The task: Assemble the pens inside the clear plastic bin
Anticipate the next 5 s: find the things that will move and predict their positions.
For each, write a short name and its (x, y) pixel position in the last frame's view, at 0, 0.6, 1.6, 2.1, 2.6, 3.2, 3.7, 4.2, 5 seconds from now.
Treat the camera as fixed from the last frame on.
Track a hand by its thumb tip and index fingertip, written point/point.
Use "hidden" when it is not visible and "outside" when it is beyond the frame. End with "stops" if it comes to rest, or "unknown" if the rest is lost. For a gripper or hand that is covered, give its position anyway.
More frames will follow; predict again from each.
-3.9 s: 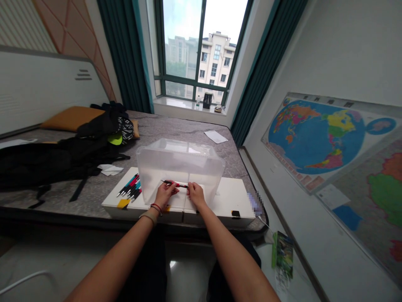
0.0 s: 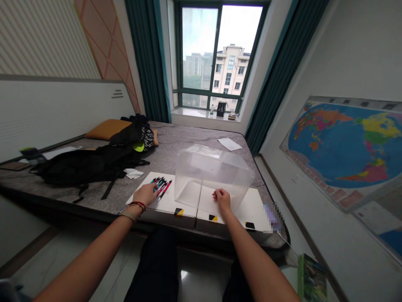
red pen with black grip: hidden hidden (204, 193) (205, 192) (212, 188) (207, 194) (205, 193) (209, 193) (205, 195)
left hand: (161, 190)/(158, 191) (162, 193)/(160, 193) (199, 195)/(203, 193) (199, 196)/(202, 187) (208, 189)/(209, 190) (209, 196)/(206, 195) (206, 195)/(204, 192) (207, 197)/(208, 195) (205, 198)/(204, 194)

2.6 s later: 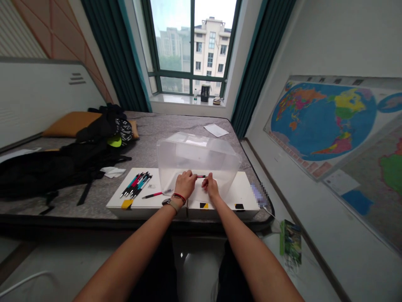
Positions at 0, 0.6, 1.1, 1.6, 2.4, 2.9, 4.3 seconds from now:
red pen with black grip: (200, 177) (196, 184) (194, 183) (198, 183) (194, 185) stops
left hand: (196, 179)/(197, 179) (197, 186)/(195, 185) (194, 186)/(192, 182) (195, 186)/(196, 184) (194, 188)/(193, 184) stops
right hand: (211, 174)/(204, 185) (204, 177)/(203, 185) (203, 177)/(202, 186) (201, 177)/(201, 188) (198, 180)/(200, 189) stops

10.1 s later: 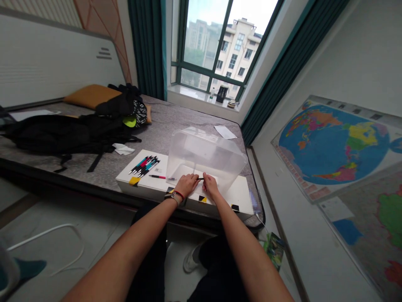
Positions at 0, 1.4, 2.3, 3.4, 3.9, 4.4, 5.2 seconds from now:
right hand: (204, 174)/(204, 181) (213, 177)/(210, 178) (204, 173)/(204, 182) (204, 175)/(205, 180) stops

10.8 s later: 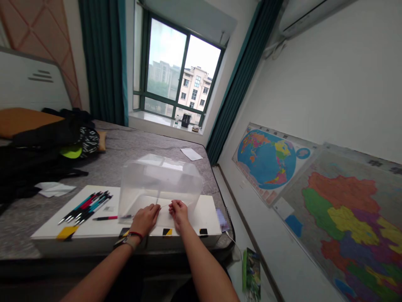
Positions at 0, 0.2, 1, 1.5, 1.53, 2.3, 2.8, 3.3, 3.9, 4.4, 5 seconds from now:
red pen with black grip: hidden hidden hidden (165, 204) (164, 205) (161, 206) (161, 205) (161, 203) (156, 204) (158, 203) (164, 203)
left hand: (160, 210)/(160, 210) (156, 209)/(157, 203) (155, 212)/(164, 200) (160, 210)/(161, 207) (160, 210)/(161, 207) (155, 208)/(157, 197) (156, 208)/(158, 197) (158, 214)/(164, 200) (157, 212)/(160, 202) (156, 213)/(163, 200) (156, 208)/(160, 198)
right hand: (173, 201)/(173, 203) (175, 200)/(175, 201) (160, 210)/(161, 212) (170, 202)/(170, 204) (170, 202)/(170, 204) (161, 209)/(163, 208) (162, 208)/(165, 207) (160, 210)/(162, 207) (166, 207)/(167, 199) (158, 212)/(158, 210) (166, 204)/(165, 206)

